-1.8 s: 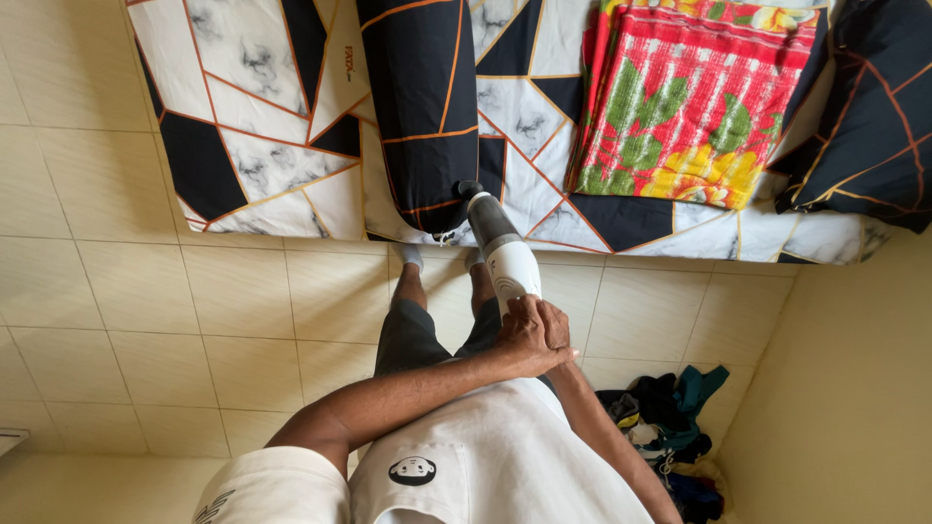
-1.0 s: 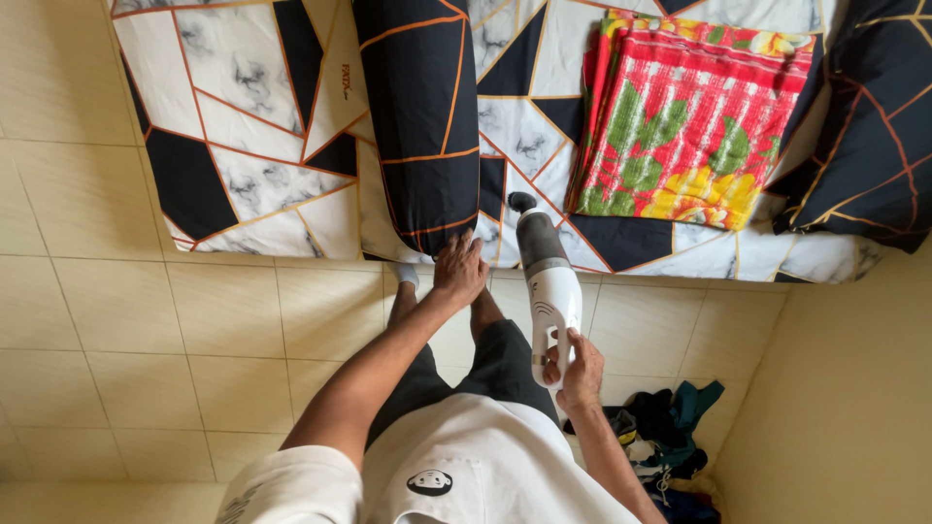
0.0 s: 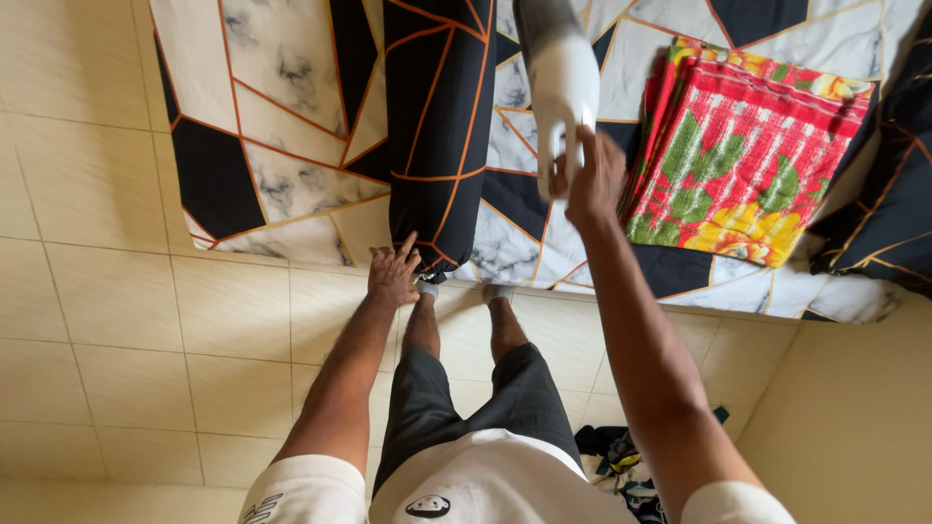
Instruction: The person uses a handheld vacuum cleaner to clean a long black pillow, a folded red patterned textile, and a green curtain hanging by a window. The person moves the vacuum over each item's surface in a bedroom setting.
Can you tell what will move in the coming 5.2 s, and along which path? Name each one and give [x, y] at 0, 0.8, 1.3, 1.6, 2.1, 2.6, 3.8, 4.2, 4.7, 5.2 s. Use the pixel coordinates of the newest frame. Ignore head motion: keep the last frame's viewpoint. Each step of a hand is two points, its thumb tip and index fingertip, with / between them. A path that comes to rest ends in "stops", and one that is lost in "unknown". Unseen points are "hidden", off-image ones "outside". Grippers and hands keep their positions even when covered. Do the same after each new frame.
white handheld vacuum cleaner: [561, 61] [531, 72] [571, 140] [576, 201] [573, 277] [559, 314] [576, 300] [536, 227] outside outside
long black bolster pillow with orange lines: [438, 105] [445, 101] [465, 114] [465, 114] [465, 114] [465, 114] [444, 118] [365, 98] [360, 98] [354, 95]
left hand: [416, 302]/[417, 251] [443, 284]/[437, 252] [548, 228]/[532, 217] [611, 283]/[569, 250] [609, 366]/[570, 346] [556, 370]/[549, 365] [457, 249]/[468, 234] [375, 275]/[362, 243] [400, 274]/[377, 244] [396, 263]/[368, 223]
right hand: [585, 127]/[568, 152] [559, 123]/[539, 138] [603, 189]/[576, 198] [604, 248]/[576, 252] [602, 323]/[576, 327] [596, 360]/[568, 364] [606, 358]/[583, 359] [568, 290]/[555, 287] outside/[434, 27] outside

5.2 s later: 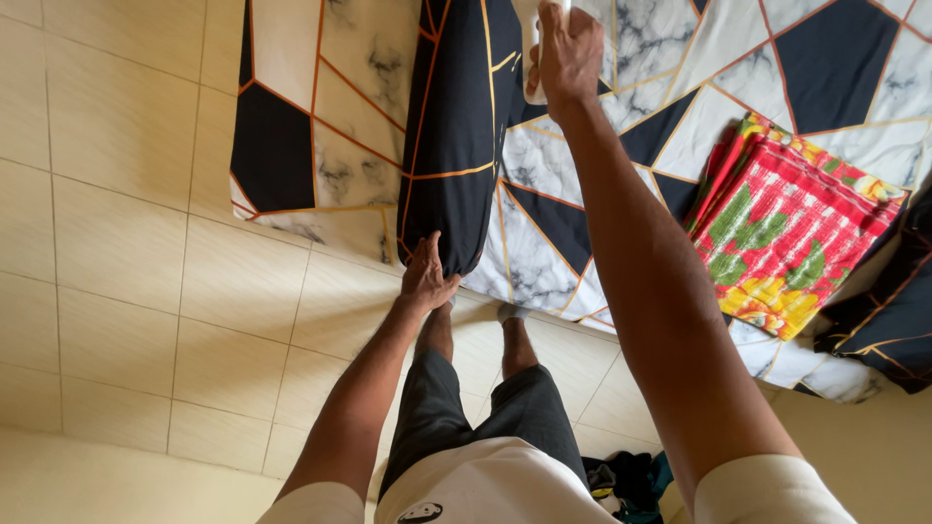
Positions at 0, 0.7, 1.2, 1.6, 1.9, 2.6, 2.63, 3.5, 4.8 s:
white handheld vacuum cleaner: [536, 17] [594, 76] [618, 37] [612, 109] [585, 176] [544, 332] [544, 336] [608, 159] [509, 255]
long black bolster pillow with orange lines: [460, 105] [492, 114] [501, 114] [498, 115] [485, 124] [484, 142] [483, 144] [485, 130] [477, 124]
left hand: [457, 275]/[437, 230] [499, 299]/[484, 244] [498, 300]/[486, 246] [494, 297]/[478, 247] [481, 296]/[463, 250] [469, 295]/[462, 256] [470, 294]/[462, 255] [461, 245]/[446, 217] [530, 356]/[501, 316]
right hand: outside/[542, 30] [606, 138]/[585, 153] [634, 50]/[609, 78] [625, 167]/[598, 180] [598, 232]/[578, 243] [564, 386]/[545, 391] [563, 390]/[544, 395] [620, 230]/[596, 243] [509, 317]/[511, 318]

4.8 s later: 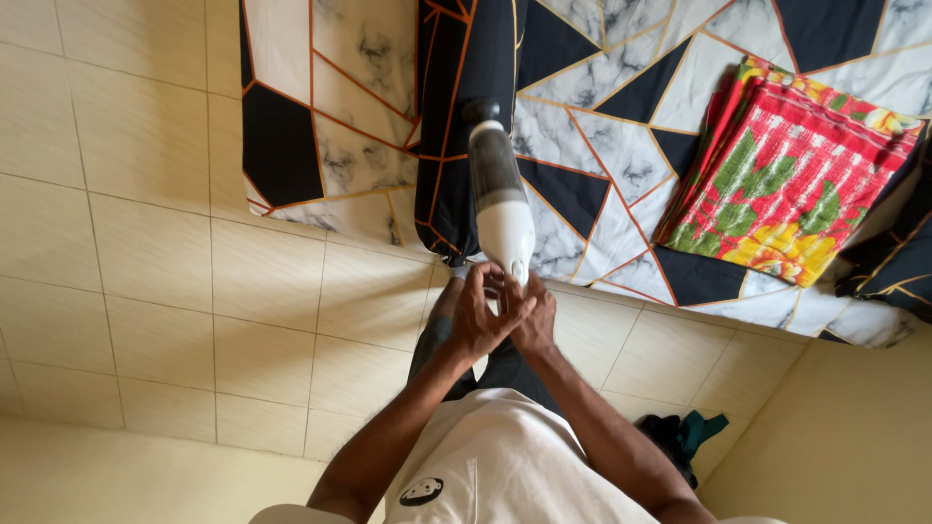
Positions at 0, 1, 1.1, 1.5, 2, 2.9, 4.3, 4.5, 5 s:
white handheld vacuum cleaner: [504, 215] [631, 317] [701, 331] outside outside outside outside outside outside
long black bolster pillow with orange lines: [459, 90] [535, 64] [576, 70] [733, 165] [742, 140] [781, 144] [746, 113] [755, 122] [747, 129]
left hand: [529, 306]/[501, 274] [512, 214]/[498, 208] [563, 168]/[529, 176] [771, 90]/[712, 127] [818, 46]/[743, 88] [824, 237]/[856, 120] [755, 180]/[756, 70] [751, 187]/[745, 81] [745, 204]/[746, 108]
right hand: [510, 274]/[513, 278] [642, 394]/[621, 389] [704, 423]/[673, 411] outside outside outside outside outside outside

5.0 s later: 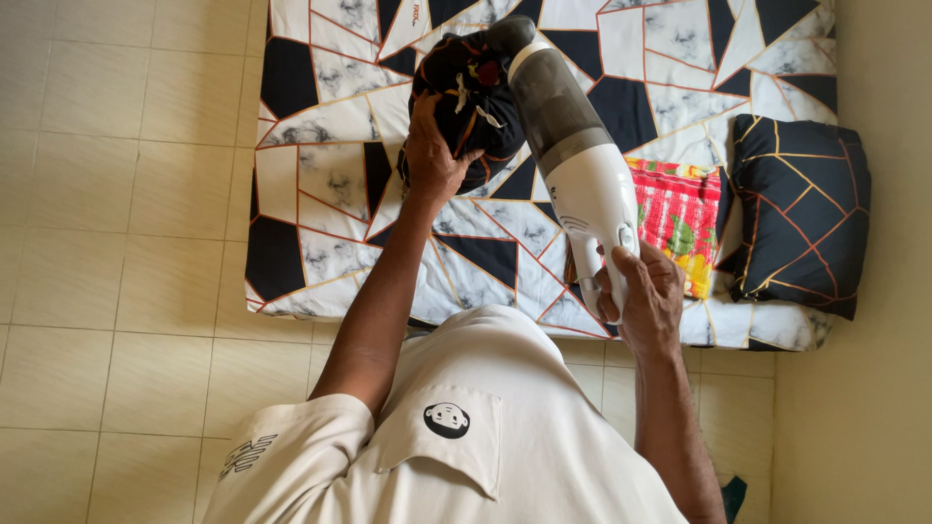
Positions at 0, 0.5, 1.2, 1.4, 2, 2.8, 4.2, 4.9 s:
white handheld vacuum cleaner: [582, 167] [573, 198] [632, 219] [642, 228] [676, 239] [620, 269] [603, 248] [669, 233]
long black bolster pillow with orange lines: [463, 116] [460, 121] [486, 125] [494, 125] [476, 112] [473, 160] [475, 123] [507, 134]
left hand: [483, 151]/[433, 96] [493, 150]/[447, 94] [490, 155]/[451, 107] [500, 148]/[478, 115] [425, 35]/[413, 38] [481, 124]/[471, 110] [464, 178]/[432, 167] [543, 140]/[547, 71]
right hand: [621, 248]/[603, 253] [611, 285]/[598, 287] [665, 313]/[637, 305] [668, 316]/[642, 310] [693, 320]/[666, 313] [637, 331]/[620, 332] [629, 309]/[611, 307] [691, 316]/[667, 308]

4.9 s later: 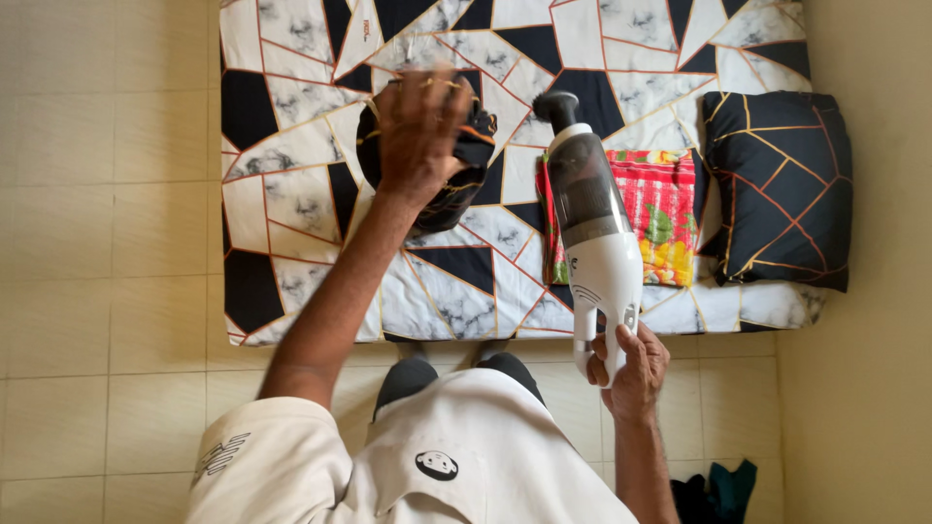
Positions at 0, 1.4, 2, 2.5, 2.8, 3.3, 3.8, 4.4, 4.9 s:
white handheld vacuum cleaner: [599, 245] [513, 241] [523, 221] [522, 239] [512, 244] [507, 227] [513, 240] [519, 226] [530, 235]
long black bolster pillow with orange lines: [425, 157] [412, 153] [408, 147] [408, 145] [409, 145] [407, 150] [405, 152] [402, 160] [417, 164]
left hand: [467, 158]/[452, 92] [441, 160]/[356, 116] [432, 157]/[349, 114] [428, 155]/[346, 111] [428, 153]/[347, 111] [431, 153]/[343, 103] [421, 155]/[344, 93] [423, 176]/[354, 116] [451, 185]/[380, 122]
right hand: [626, 330]/[604, 322] [565, 326]/[548, 324] [573, 305]/[553, 302] [565, 322]/[550, 321] [556, 328]/[542, 326] [553, 316]/[540, 318] [576, 313]/[542, 316] [573, 308]/[558, 307] [575, 314]/[559, 313]

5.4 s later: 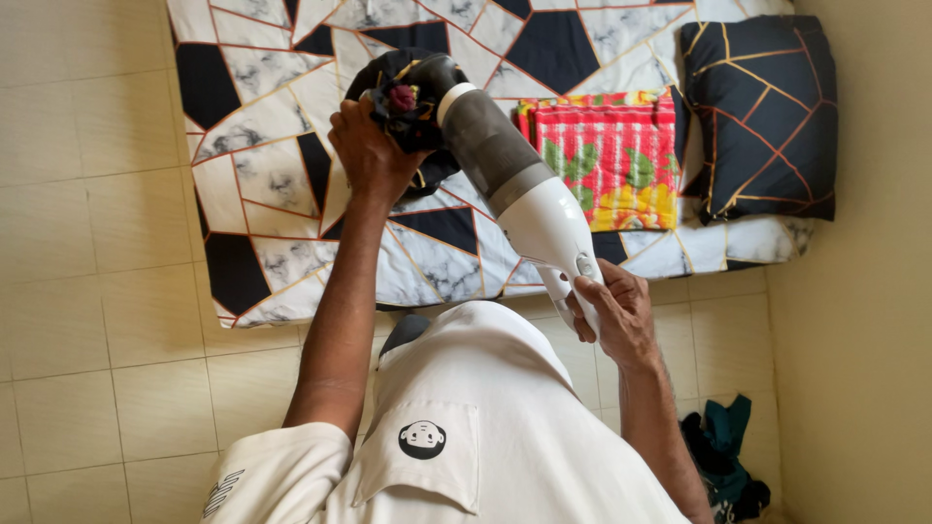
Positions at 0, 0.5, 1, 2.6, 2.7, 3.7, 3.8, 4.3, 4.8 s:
white handheld vacuum cleaner: [532, 204] [585, 240] [621, 299] outside outside outside outside outside [717, 197]
long black bolster pillow with orange lines: [408, 124] [424, 154] [446, 159] outside outside [828, 119] [836, 117] stops
left hand: [440, 139]/[374, 95] [449, 178]/[443, 176] [478, 197]/[456, 192] outside outside [816, 252]/[836, 242] [834, 253]/[849, 237] [765, 249]/[753, 252] [680, 247]/[679, 260]
right hand: [586, 276]/[567, 275] [631, 317]/[607, 315] [653, 385]/[629, 371] outside outside outside outside outside [734, 229]/[732, 242]

